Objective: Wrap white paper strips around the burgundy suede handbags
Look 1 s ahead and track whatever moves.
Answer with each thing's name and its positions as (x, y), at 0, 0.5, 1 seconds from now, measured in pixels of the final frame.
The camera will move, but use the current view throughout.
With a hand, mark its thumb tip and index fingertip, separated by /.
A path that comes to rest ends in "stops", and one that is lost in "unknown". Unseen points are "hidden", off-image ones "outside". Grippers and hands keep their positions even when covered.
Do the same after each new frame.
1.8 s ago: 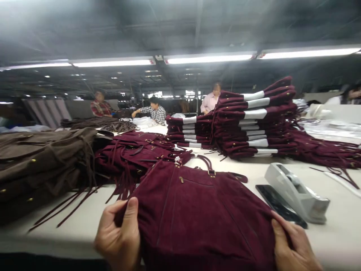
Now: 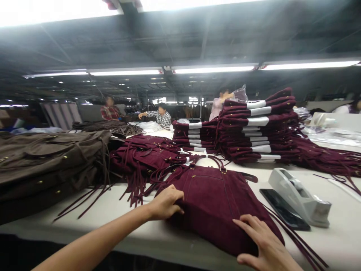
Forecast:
burgundy suede handbag: (214, 207) (213, 198) (211, 198)
left hand: (182, 212)/(181, 205) (189, 192)/(186, 190) (185, 194)/(181, 191)
right hand: (241, 252)/(233, 220) (223, 232)/(228, 216) (221, 210)/(230, 207)

